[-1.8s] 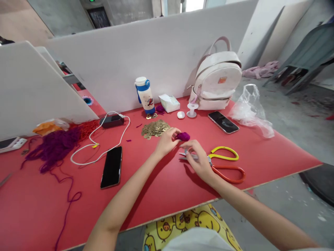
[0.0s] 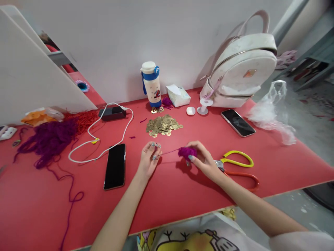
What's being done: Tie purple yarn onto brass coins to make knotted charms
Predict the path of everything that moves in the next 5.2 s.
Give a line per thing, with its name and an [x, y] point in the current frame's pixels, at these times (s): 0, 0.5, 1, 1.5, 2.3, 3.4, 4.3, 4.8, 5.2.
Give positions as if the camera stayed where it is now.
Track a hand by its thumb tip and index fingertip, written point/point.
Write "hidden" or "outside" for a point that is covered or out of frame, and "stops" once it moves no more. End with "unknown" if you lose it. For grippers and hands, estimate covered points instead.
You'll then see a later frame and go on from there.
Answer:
small ball of purple yarn: [187, 153] [215, 169] [135, 156] stops
length of purple yarn: [169, 151] [171, 173] [172, 166] [194, 175] [240, 158] [215, 151] [222, 142] [220, 135] [220, 135]
left hand: [156, 144]/[158, 149] [133, 163]/[135, 165] [193, 204]/[197, 209] [164, 173]/[175, 167] [141, 170]/[144, 168] [190, 195]/[195, 185] [152, 164]/[154, 165] [148, 163]/[151, 162] [139, 157]/[140, 147]
right hand: [189, 155]/[187, 149] [220, 165]/[221, 163] [178, 200]/[167, 183] [268, 228]/[235, 233] outside/[282, 143] [192, 190]/[196, 194] [228, 140]/[227, 142] [237, 141]/[230, 134] [242, 174]/[239, 163]

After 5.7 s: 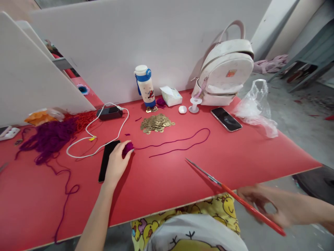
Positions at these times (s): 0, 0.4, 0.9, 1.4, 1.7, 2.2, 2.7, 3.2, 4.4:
small ball of purple yarn: [128, 148] [128, 145] [123, 147] [129, 151] [131, 150] [136, 150] [132, 149] [121, 138] [189, 113]
scissors with yellow and orange handles: [223, 187] [189, 179] [163, 176] [153, 164] [153, 163] [155, 162] [154, 160] [163, 169] [178, 168]
left hand: [131, 149]/[131, 142] [129, 147]/[130, 140] [125, 149]/[124, 142] [128, 153]/[129, 146] [130, 153]/[131, 146] [135, 153]/[138, 146] [132, 153]/[133, 146] [123, 143]/[118, 133] [136, 139]/[137, 137]
right hand: [252, 207]/[246, 206] [213, 226]/[197, 205] [173, 182]/[163, 197] [160, 166]/[157, 183] [161, 164]/[157, 184] [160, 162]/[160, 181] [160, 161]/[156, 179] [166, 174]/[172, 189] [186, 170]/[181, 161]

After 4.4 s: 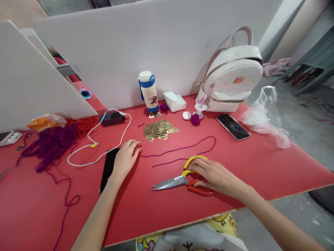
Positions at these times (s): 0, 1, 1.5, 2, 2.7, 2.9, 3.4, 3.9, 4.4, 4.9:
scissors with yellow and orange handles: [184, 181] [213, 133] [213, 134] [213, 134] [208, 137] [204, 138] stops
length of purple yarn: [216, 139] [207, 144] [198, 168] [179, 232] [176, 232] [176, 232] [176, 232] [175, 181] [167, 168] [162, 168]
left hand: [139, 147]/[141, 144] [153, 189]/[155, 168] [175, 202]/[166, 172] [171, 176]/[168, 155] [170, 174]/[167, 155] unknown
right hand: [192, 182]/[186, 172] [220, 135]/[215, 130] [194, 177]/[195, 175] [186, 244]/[178, 242] [223, 140]/[218, 137] [218, 145]/[215, 141] [200, 162]/[190, 152] [177, 158]/[164, 155] [205, 157]/[189, 152] [204, 153]/[197, 154]

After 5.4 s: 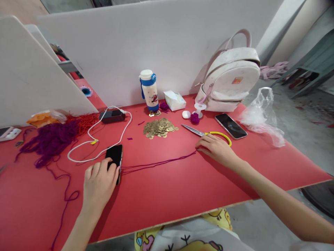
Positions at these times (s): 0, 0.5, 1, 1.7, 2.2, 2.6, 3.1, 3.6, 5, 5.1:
length of purple yarn: [158, 164] [161, 162] [161, 162] [162, 163] [141, 168] [133, 166] stops
left hand: [117, 167]/[115, 168] [162, 173]/[161, 153] [161, 175]/[157, 152] [159, 159]/[162, 151] [179, 145]/[179, 143] [166, 137]/[169, 137] [165, 136]/[167, 143] stops
right hand: [198, 147]/[197, 149] [197, 149]/[198, 152] [200, 150]/[200, 154] [189, 157]/[189, 157] [181, 140]/[180, 142] [170, 131]/[167, 128] [172, 128]/[170, 128] [172, 132]/[172, 130] [170, 135]/[168, 132] [170, 135]/[168, 132]

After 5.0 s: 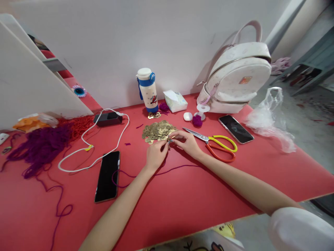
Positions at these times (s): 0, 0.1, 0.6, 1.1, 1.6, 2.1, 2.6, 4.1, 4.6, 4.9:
length of purple yarn: [130, 176] [130, 176] [130, 176] [131, 177] [177, 166] [176, 163] [174, 149] [158, 189] [159, 200] [160, 186]
left hand: [167, 143]/[170, 149] [167, 143]/[170, 149] [167, 143]/[169, 150] [170, 143]/[171, 145] [170, 160]/[171, 164] [161, 159]/[161, 161] [127, 157]/[126, 158] [142, 176]/[132, 173] [153, 192]/[140, 185] [157, 186]/[143, 181]
right hand: [172, 140]/[169, 138] [172, 141]/[169, 137] [171, 142]/[171, 138] [170, 145]/[171, 139] [204, 165]/[201, 166] [207, 156]/[206, 158] [236, 139]/[240, 138] [196, 190]/[185, 188] [170, 184]/[168, 182] [163, 191]/[163, 189]

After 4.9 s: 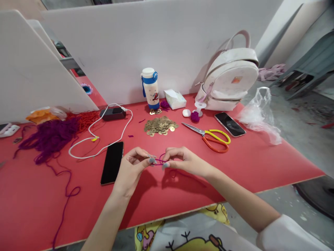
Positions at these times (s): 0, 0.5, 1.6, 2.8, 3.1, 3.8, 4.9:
length of purple yarn: [160, 162] [163, 155] [170, 158] [166, 156] stops
brass coin: hidden hidden hidden [168, 126] [169, 140] [166, 147] [167, 147]
left hand: [158, 160]/[146, 159] [146, 157]/[139, 158] [171, 154]/[170, 157] [163, 148]/[161, 150] [163, 149]/[163, 151] [164, 150]/[165, 152] [165, 150]/[166, 153]
right hand: [162, 165]/[163, 167] [179, 145]/[182, 156] [174, 143]/[177, 146] [169, 127]/[167, 129] [173, 140]/[174, 143] [169, 147]/[168, 148] [170, 146]/[168, 149]

